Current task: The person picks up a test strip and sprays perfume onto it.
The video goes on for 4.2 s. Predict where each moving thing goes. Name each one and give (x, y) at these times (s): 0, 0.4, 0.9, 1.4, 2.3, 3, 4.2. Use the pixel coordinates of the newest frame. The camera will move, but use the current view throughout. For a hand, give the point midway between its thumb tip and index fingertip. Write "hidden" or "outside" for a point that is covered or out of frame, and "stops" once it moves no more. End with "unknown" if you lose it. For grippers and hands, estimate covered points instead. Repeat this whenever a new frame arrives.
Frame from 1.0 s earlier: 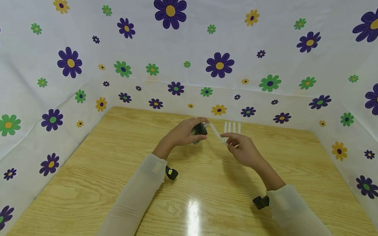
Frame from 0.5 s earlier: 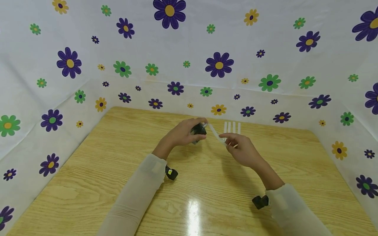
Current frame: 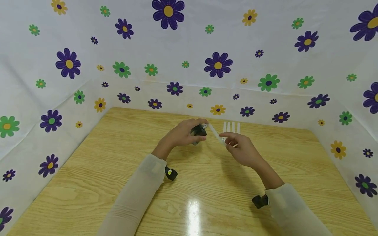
white paper test strip: (217, 134) (217, 134) (219, 133) (231, 131) (247, 131) (245, 133) (244, 134)
left hand: (208, 130) (208, 129) (208, 129) (207, 128) (205, 128) (204, 133) (200, 134)
right hand: (222, 139) (222, 140) (225, 139) (235, 136) (249, 132) (246, 133) (245, 136)

